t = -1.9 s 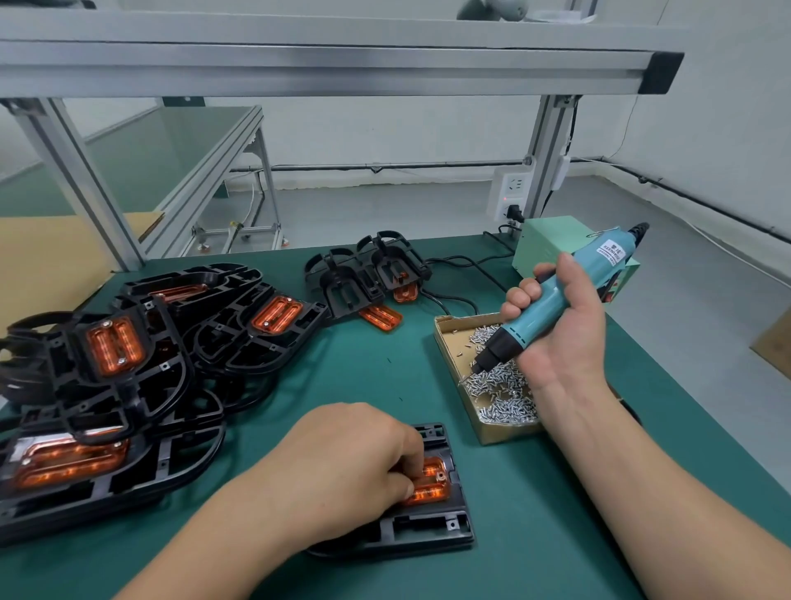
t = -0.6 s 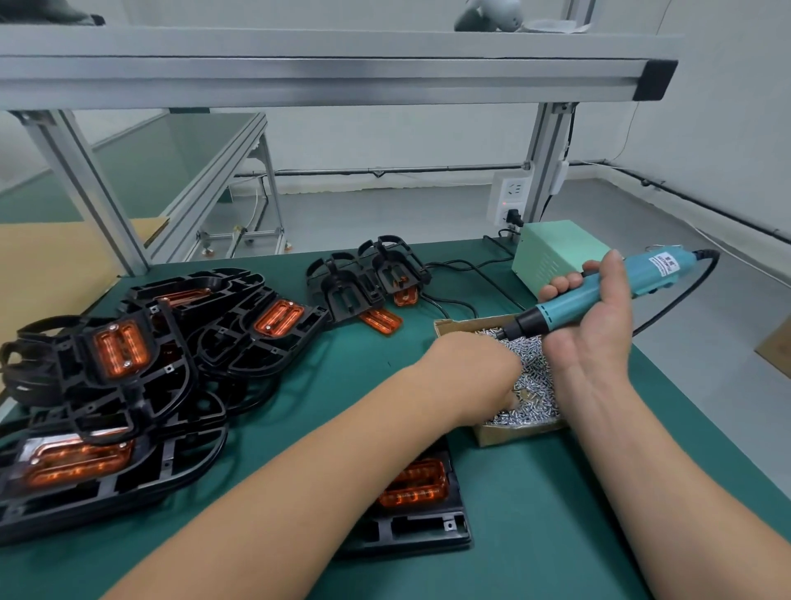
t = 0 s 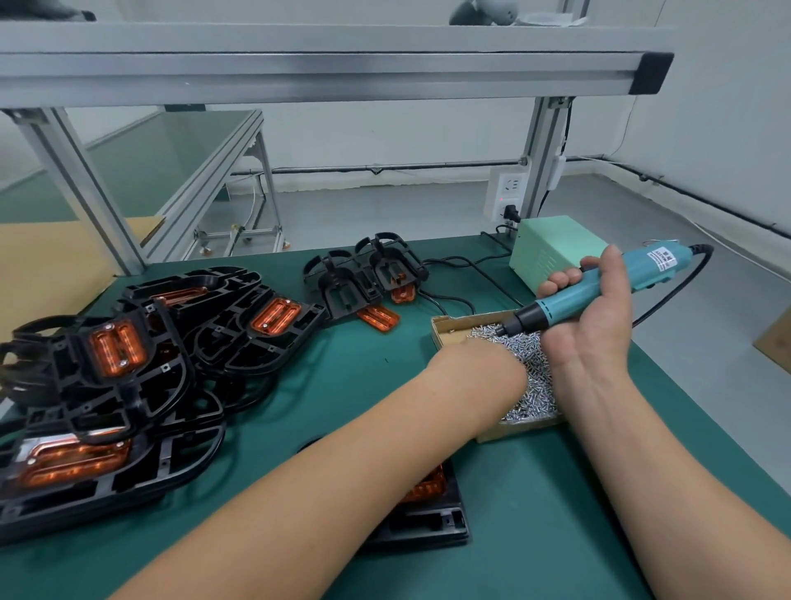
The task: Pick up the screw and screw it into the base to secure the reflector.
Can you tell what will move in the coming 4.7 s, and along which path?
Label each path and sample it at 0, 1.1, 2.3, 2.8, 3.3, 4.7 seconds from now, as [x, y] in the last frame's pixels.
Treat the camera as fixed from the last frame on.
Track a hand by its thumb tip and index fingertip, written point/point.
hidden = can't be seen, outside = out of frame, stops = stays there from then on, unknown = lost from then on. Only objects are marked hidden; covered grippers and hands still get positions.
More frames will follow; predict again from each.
teal electric screwdriver: [593, 288] [591, 290] [593, 288] [594, 289] [593, 288] [547, 296]
left hand: [473, 379]/[487, 385] [505, 392]/[525, 398] [503, 385]/[515, 390] [507, 388]/[518, 388] [499, 409]/[507, 410] [389, 376]/[391, 393]
right hand: [601, 248]/[583, 265] [596, 250]/[580, 267] [593, 250]/[581, 265] [594, 251]/[580, 265] [591, 251]/[579, 266] [543, 254]/[530, 271]

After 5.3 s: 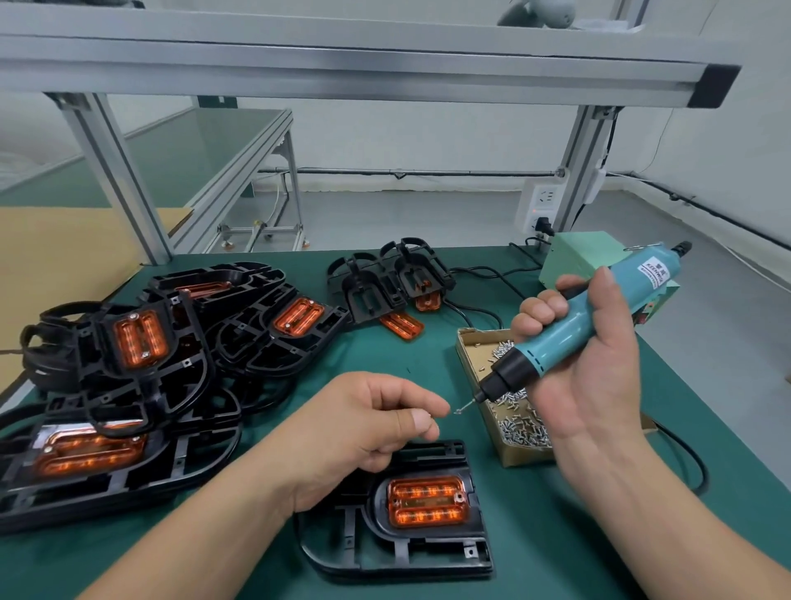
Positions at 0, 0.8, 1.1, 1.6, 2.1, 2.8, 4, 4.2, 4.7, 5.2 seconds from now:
teal electric screwdriver: [581, 322] [566, 328] [563, 328] [560, 328] [552, 332] [562, 330] [565, 329] [564, 329] [558, 329] [553, 334]
small silver screw: [452, 413] [443, 434] [443, 435] [444, 437] [444, 436] [440, 434] [443, 432] [442, 432] [442, 433] [446, 442]
left hand: [423, 426]/[441, 415] [442, 442]/[447, 420] [442, 444]/[447, 422] [443, 446]/[448, 426] [441, 446]/[442, 425] [437, 437]/[436, 421] stops
right hand: [589, 270]/[561, 287] [565, 275]/[539, 294] [561, 278]/[537, 297] [556, 278]/[534, 295] [549, 278]/[524, 296] [561, 277]/[533, 296] [563, 277]/[536, 295] [564, 276]/[538, 296] [557, 278]/[529, 296] [551, 280]/[526, 300]

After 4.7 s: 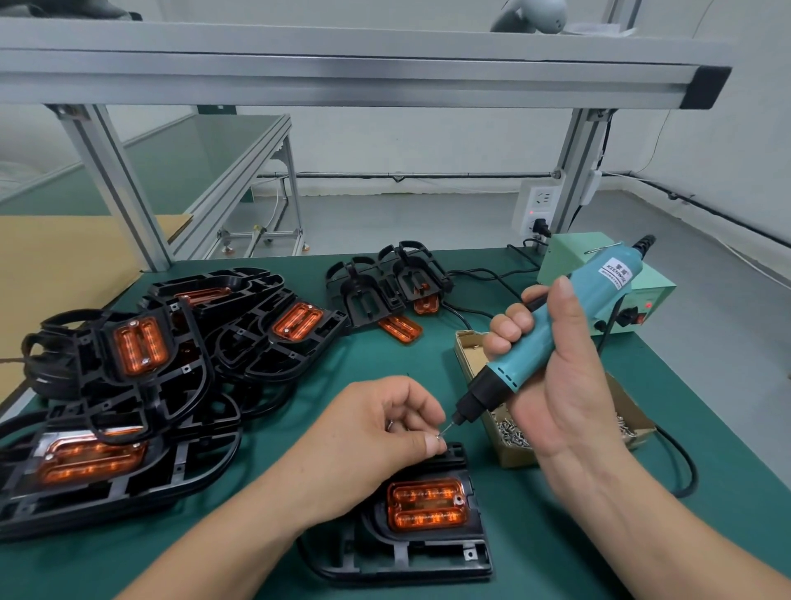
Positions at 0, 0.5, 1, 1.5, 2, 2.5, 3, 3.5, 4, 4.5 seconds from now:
teal electric screwdriver: [554, 330] [549, 336] [546, 335] [536, 338] [537, 340] [530, 340] [519, 339] [478, 340] [488, 336] [496, 336]
small silver screw: [440, 435] [445, 444] [460, 470] [462, 486] [458, 483] [455, 488] stops
left hand: [437, 442]/[437, 425] [438, 438]/[437, 420] [441, 460]/[423, 418] [441, 471]/[418, 430] [433, 464]/[407, 434] [432, 465]/[405, 438] [430, 467]/[400, 441] [428, 467]/[402, 438] [427, 469]/[398, 442] [438, 494]/[403, 436]
right hand: [552, 280]/[525, 298] [547, 282]/[521, 302] [525, 293]/[514, 309] [509, 303]/[497, 318] [507, 305]/[497, 319] [494, 316]/[484, 329] [474, 331]/[457, 343] [427, 350]/[426, 368] [436, 343]/[437, 355] [432, 345]/[434, 355]

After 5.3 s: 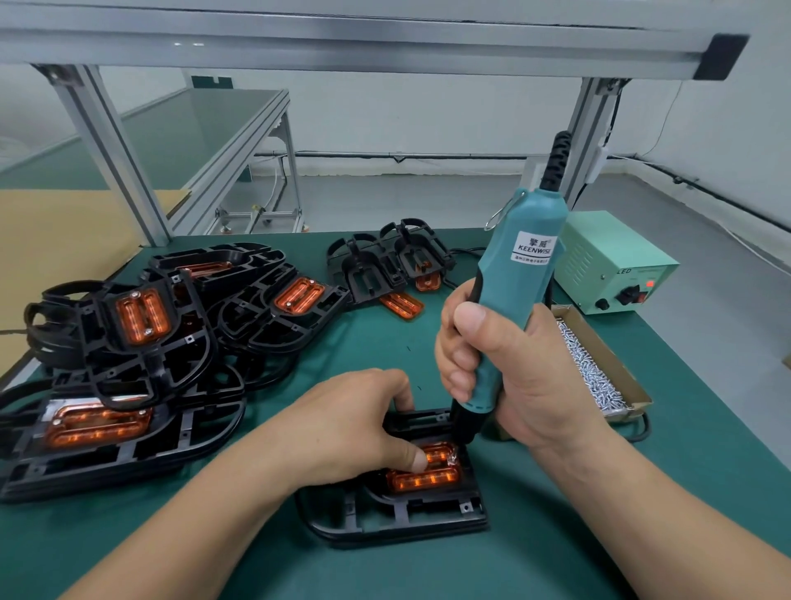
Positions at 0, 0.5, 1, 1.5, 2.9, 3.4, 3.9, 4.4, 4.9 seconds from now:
teal electric screwdriver: [509, 306] [509, 306] [501, 311] [561, 305] [575, 304] [568, 306] [560, 304] [565, 299] [563, 297]
small silver screw: hidden hidden hidden hidden [444, 409] [442, 413] [442, 416] [439, 410] [434, 391]
left hand: [429, 462]/[405, 414] [427, 463]/[400, 413] [428, 464]/[399, 414] [415, 403]/[407, 401] [429, 408]/[445, 389] [437, 416]/[453, 391] [432, 416]/[447, 389] [429, 408]/[446, 379] [425, 396]/[436, 365]
right hand: [447, 313]/[453, 328] [447, 315]/[460, 335] [445, 320]/[457, 341] [543, 259]/[526, 275] [586, 248]/[553, 269] [572, 252]/[541, 274] [557, 253]/[528, 274] [581, 253]/[533, 267] [566, 252]/[535, 270]

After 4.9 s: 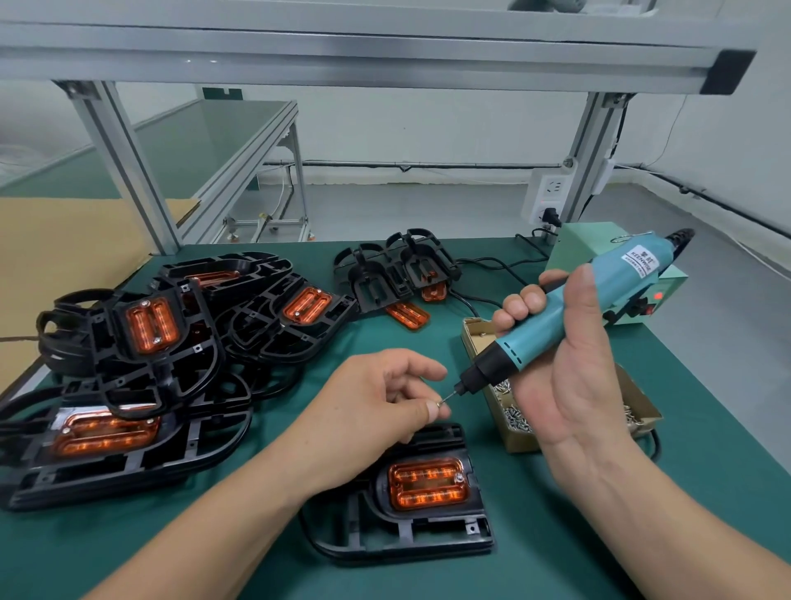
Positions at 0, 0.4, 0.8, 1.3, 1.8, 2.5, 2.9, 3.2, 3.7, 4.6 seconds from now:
teal electric screwdriver: [571, 310] [575, 310] [569, 311] [564, 311] [540, 317] [495, 332] [451, 325] [427, 325] [430, 325] [454, 331]
small silver screw: [440, 403] [443, 404] [438, 398] [435, 395] [427, 442] [406, 475] [399, 480] stops
left hand: [431, 408]/[442, 377] [436, 408]/[444, 378] [428, 404]/[434, 375] [424, 400]/[430, 373] [406, 426]/[408, 403] [404, 449]/[407, 427] [406, 443]/[392, 442] [397, 447]/[390, 446] [393, 441]/[389, 444] [401, 443]/[388, 440]
right hand: [573, 266]/[542, 283] [572, 266]/[547, 282] [575, 265]/[542, 283] [555, 275]/[539, 281] [518, 285]/[504, 291] [451, 322]/[449, 316] [398, 339]/[391, 327] [374, 342]/[369, 329] [371, 344]/[373, 332] [398, 345]/[384, 332]

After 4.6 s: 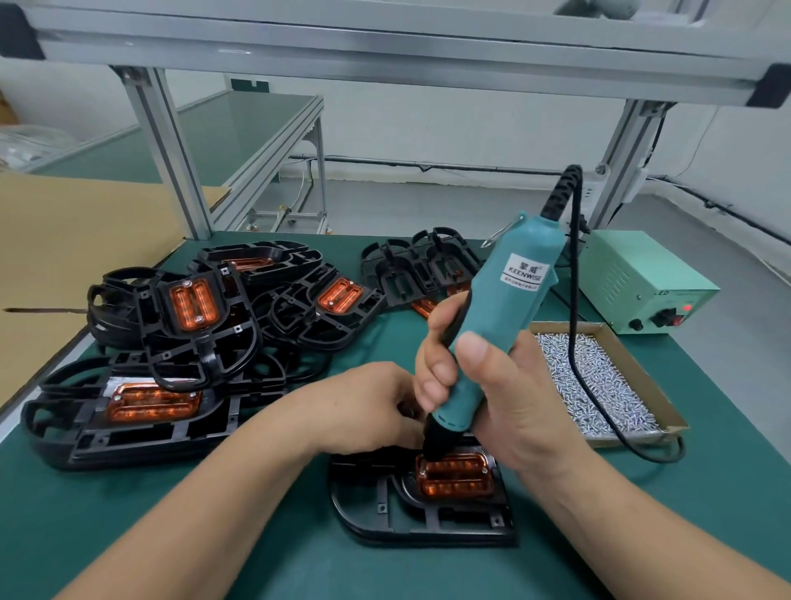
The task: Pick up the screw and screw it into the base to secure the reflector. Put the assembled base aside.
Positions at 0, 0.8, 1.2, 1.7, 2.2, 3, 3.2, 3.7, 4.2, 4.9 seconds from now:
teal electric screwdriver: [497, 324] [577, 302] [595, 305] [593, 307] [585, 305] [590, 306] [592, 307] [598, 305] [624, 300] [674, 298]
black plastic base with orange reflector: [425, 487] [425, 484] [423, 443] [269, 283] [211, 279] [231, 314] [231, 314] [228, 314] [216, 313] [216, 313]
small silver screw: [486, 473] [486, 473] [479, 416] [293, 224] [215, 226] hidden hidden hidden hidden hidden
small silver screw: [423, 473] [425, 472] [419, 433] [265, 273] [208, 269] hidden hidden hidden hidden hidden
left hand: [428, 433]/[414, 429] [437, 439]/[439, 425] [422, 392]/[421, 392] [250, 244]/[251, 245] [172, 255]/[159, 270] [162, 283]/[174, 263] [162, 281]/[173, 261] [166, 245]/[187, 223] [406, 357]/[433, 352] [529, 398]/[555, 359]
right hand: [444, 334]/[425, 322] [566, 266]/[544, 276] [589, 269]/[575, 279] [592, 270]/[575, 279] [583, 271]/[566, 280] [586, 268]/[573, 279] [589, 270]/[573, 278] [594, 268]/[578, 276] [621, 262]/[605, 272] [675, 261]/[662, 273]

